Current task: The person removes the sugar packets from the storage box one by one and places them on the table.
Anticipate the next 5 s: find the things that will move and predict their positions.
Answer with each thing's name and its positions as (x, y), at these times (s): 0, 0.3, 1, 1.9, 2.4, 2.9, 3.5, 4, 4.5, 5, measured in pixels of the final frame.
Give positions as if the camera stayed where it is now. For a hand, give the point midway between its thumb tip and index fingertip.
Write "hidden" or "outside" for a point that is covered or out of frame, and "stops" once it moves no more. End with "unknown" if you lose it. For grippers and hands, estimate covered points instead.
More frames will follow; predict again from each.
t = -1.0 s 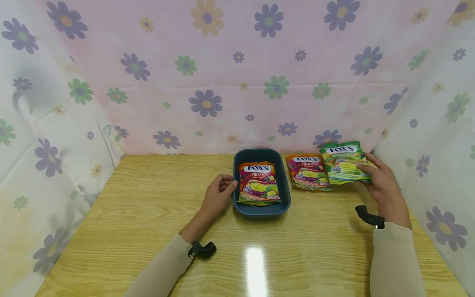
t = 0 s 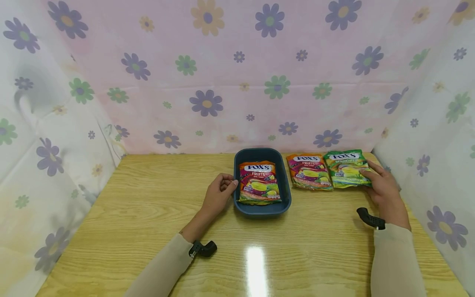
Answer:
right hand: (358, 164) (358, 164) (363, 167) (364, 153) (352, 146) (338, 143) (323, 144) (311, 146) (301, 149) (291, 152)

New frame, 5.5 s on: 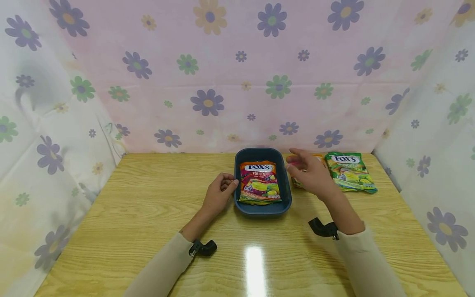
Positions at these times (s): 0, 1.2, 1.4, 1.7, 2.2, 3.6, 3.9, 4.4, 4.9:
right hand: (283, 157) (263, 172) (262, 173) (261, 176) (260, 176) (262, 181) (262, 178) (260, 177) (258, 178)

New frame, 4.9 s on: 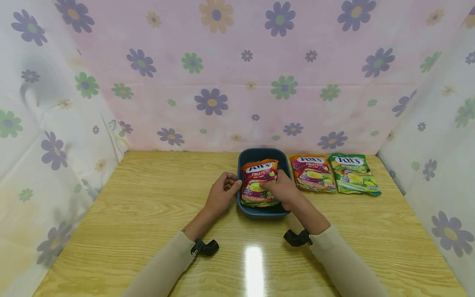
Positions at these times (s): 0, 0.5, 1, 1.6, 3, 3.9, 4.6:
orange and purple Fox's Fruits candy packet: (261, 182) (261, 181) (262, 180) (266, 177) (271, 181) (280, 187) (291, 192)
right hand: (261, 178) (263, 180) (265, 177) (273, 173) (280, 176) (289, 181) (298, 185)

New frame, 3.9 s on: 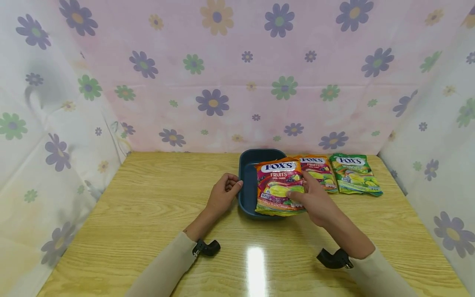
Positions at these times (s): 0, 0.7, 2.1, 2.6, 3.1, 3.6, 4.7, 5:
orange and purple Fox's Fruits candy packet: (281, 186) (292, 191) (325, 201) (327, 206) (325, 212) (325, 215) stops
right hand: (290, 180) (299, 184) (329, 184) (328, 192) (323, 200) (324, 204) (335, 215) (337, 212)

